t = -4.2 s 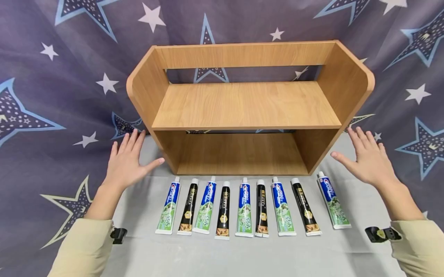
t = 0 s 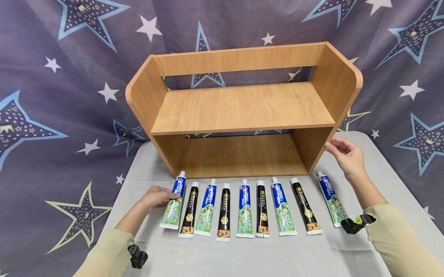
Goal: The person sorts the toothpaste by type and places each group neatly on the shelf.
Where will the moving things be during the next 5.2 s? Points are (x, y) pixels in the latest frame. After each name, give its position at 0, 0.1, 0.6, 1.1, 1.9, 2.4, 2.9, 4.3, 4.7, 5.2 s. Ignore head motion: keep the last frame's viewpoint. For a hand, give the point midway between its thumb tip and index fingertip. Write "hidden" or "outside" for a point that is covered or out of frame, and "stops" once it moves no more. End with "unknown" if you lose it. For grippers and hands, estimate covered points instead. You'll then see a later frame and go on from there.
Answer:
blue and green toothpaste tube: (175, 201) (175, 199) (176, 195) (177, 189) (181, 177) (192, 171) (199, 156) (192, 112) (189, 103) (193, 101)
left hand: (173, 196) (173, 194) (175, 190) (175, 182) (179, 170) (190, 163) (198, 149) (188, 104) (186, 98) (192, 98)

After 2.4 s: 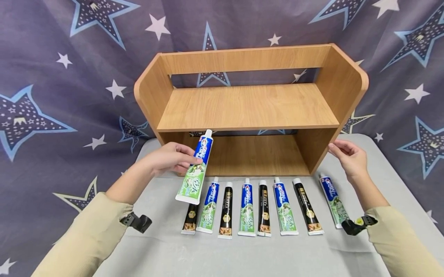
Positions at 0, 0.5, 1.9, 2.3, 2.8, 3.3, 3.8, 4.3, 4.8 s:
blue and green toothpaste tube: (197, 168) (205, 153) (199, 110) (196, 101) (199, 100) (198, 102) (197, 105) (193, 105) (192, 106)
left hand: (195, 160) (203, 146) (195, 102) (192, 97) (199, 97) (195, 98) (194, 101) (186, 98) (183, 99)

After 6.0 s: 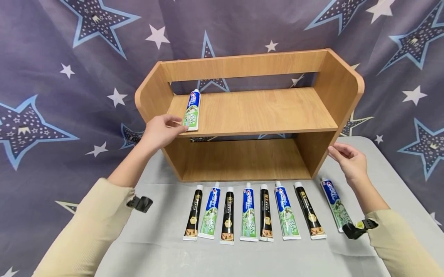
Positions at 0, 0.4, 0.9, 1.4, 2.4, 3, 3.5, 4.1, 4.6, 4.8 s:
black and gold toothpaste tube: (194, 213) (194, 213) (194, 213) (194, 213) (194, 213) (197, 213) (197, 214) (197, 208) (199, 194) (200, 190)
left hand: (181, 125) (178, 148) (178, 172) (182, 186) (191, 202) (194, 203) (194, 205) (193, 200) (196, 187) (197, 182)

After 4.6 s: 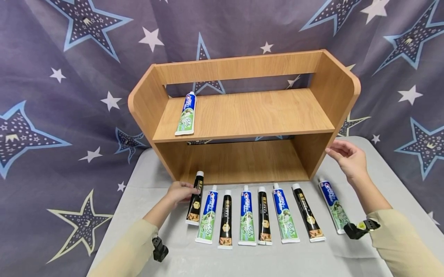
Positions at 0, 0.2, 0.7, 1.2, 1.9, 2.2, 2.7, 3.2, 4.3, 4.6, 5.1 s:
black and gold toothpaste tube: (196, 199) (197, 194) (198, 188) (198, 178) (201, 165) stops
left hand: (193, 191) (194, 185) (194, 180) (192, 172) (192, 159) (197, 158) (196, 158) (195, 160) (194, 176) (195, 186) (202, 201)

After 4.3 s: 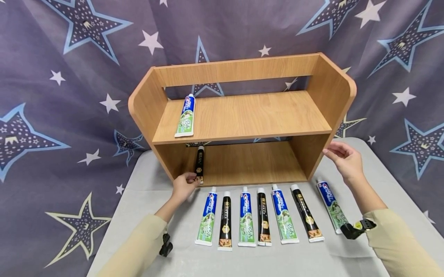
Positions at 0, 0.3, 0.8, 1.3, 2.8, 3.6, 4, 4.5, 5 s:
blue and green toothpaste tube: (208, 218) (208, 218) (208, 218) (209, 218) (215, 212) (222, 199) (225, 193) (230, 189) (231, 178)
left hand: (193, 178) (194, 188) (201, 203) (206, 207) (213, 200) (219, 189) (224, 182) (228, 175) (229, 164)

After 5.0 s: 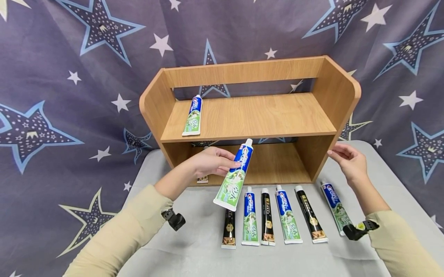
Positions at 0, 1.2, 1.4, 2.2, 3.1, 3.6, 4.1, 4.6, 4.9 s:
blue and green toothpaste tube: (236, 176) (228, 126) (227, 121) (222, 115) stops
left hand: (234, 163) (225, 117) (222, 112) (210, 103) (213, 107) (212, 106) (209, 116) (215, 159) (219, 175)

